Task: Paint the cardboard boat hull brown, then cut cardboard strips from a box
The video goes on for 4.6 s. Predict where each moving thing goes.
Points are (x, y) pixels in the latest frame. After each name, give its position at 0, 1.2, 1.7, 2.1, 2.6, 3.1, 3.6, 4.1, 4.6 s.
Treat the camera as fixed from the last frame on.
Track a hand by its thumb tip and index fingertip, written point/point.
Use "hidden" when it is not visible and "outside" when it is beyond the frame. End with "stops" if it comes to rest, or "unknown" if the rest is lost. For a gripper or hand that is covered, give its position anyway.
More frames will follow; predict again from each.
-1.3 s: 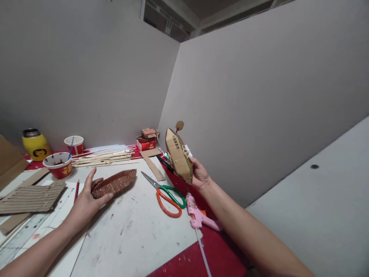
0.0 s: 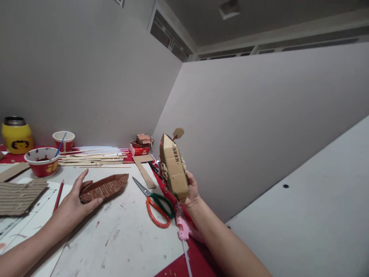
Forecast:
small model boat with red flag: (174, 168) (160, 173) (156, 168) (142, 159) (116, 152) (106, 151) (111, 147) (115, 148) (115, 148)
left hand: (102, 192)/(88, 170) (102, 195)/(88, 170) (102, 197)/(90, 171) (102, 199)/(91, 172) (101, 202)/(92, 174) (102, 204)/(93, 173) (102, 202)/(93, 173) stops
right hand: (183, 171)/(166, 168) (169, 179)/(164, 163) (160, 172)/(164, 157) (144, 164)/(151, 147) (121, 152)/(122, 146) (111, 150)/(112, 145) (113, 147)/(114, 142) (141, 141)/(143, 136) (143, 138)/(148, 134)

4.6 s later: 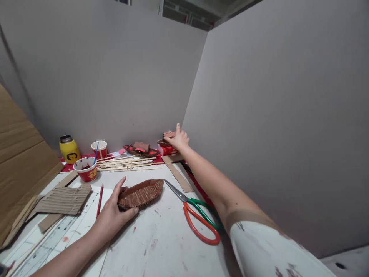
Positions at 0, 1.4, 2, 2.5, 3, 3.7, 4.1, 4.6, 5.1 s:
larger brown model boat with canopy: (168, 139) (150, 234) outside (139, 201) (164, 222) (175, 231) (173, 224) (183, 204) (192, 191)
left hand: (135, 205)/(125, 177) (124, 190)/(141, 191) (134, 202)/(153, 198) (107, 182)/(124, 170) (124, 203)/(137, 187) (131, 208)/(146, 193) (138, 212)/(150, 199) (152, 228)/(148, 195) (151, 229)/(151, 204)
right hand: (170, 135)/(175, 130) (167, 246)/(178, 193) outside/(176, 213) (188, 258)/(185, 182) (179, 266)/(181, 186) (184, 270)/(192, 188) (187, 257)/(194, 184) (188, 224)/(207, 174) (193, 208)/(222, 176)

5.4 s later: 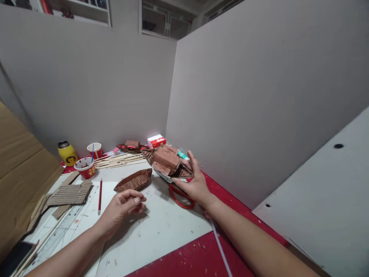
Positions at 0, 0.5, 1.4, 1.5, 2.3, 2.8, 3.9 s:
brown painted cardboard boat hull: (134, 181) (134, 181) (134, 181) (134, 181) (134, 181) (135, 183) (144, 184)
larger brown model boat with canopy: (166, 162) (170, 142) (156, 137) stops
left hand: (141, 197)/(142, 196) (134, 188)/(133, 208) (138, 189)/(137, 203) (138, 189)/(138, 203) (129, 187)/(130, 193) (130, 194)/(123, 170) (103, 213)/(99, 192)
right hand: (172, 178)/(187, 150) (173, 147)/(183, 136) (161, 135)/(160, 134) (161, 135)/(160, 134) (164, 136)/(165, 133) (168, 181)/(163, 164) (172, 202)/(165, 193)

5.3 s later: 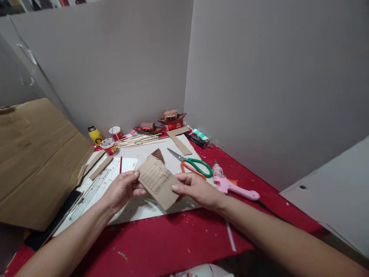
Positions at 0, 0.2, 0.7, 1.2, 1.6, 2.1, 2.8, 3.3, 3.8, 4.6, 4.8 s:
small corrugated cardboard piece: (160, 182) (164, 180) (167, 185) (169, 190) (167, 194) (171, 196) (163, 189) (164, 178) (167, 184) stops
left hand: (143, 173)/(144, 177) (145, 177)/(142, 160) (147, 181)/(156, 168) (152, 188)/(159, 173) (152, 186)/(159, 170) (155, 189)/(159, 173) (146, 179)/(147, 159) (151, 174)/(145, 158) (153, 179)/(146, 160) (155, 182)/(162, 173) (155, 183)/(162, 173)
right hand: (172, 188)/(165, 188) (176, 183)/(171, 187) (175, 186)/(169, 188) (174, 184)/(168, 187) (173, 194)/(167, 194) (172, 201)/(167, 200) (174, 198)/(168, 195) (170, 190)/(164, 189) (170, 181)/(163, 183) (168, 190)/(161, 185) (168, 191)/(161, 185)

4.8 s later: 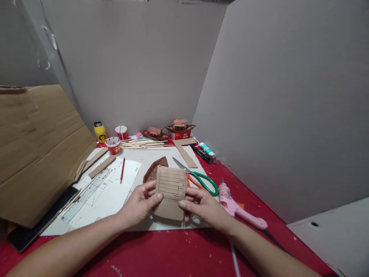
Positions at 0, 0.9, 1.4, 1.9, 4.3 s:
small corrugated cardboard piece: (171, 193) (169, 197) (175, 199) (175, 203) (58, 177)
large cardboard sheet with torn edge: (42, 148) (42, 148) (42, 148) (42, 148) (24, 157)
left hand: (167, 195)/(172, 185) (165, 194)/(171, 188) (175, 215)/(179, 204) (172, 213)/(179, 203) (15, 201)/(7, 192)
right hand: (178, 206)/(168, 196) (186, 197)/(180, 175) (189, 192)/(182, 179) (187, 196)/(175, 187) (142, 206)/(134, 191)

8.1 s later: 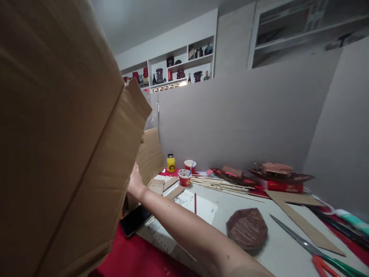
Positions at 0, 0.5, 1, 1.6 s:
folded cardboard box panel: hidden hidden (176, 146) (269, 158)

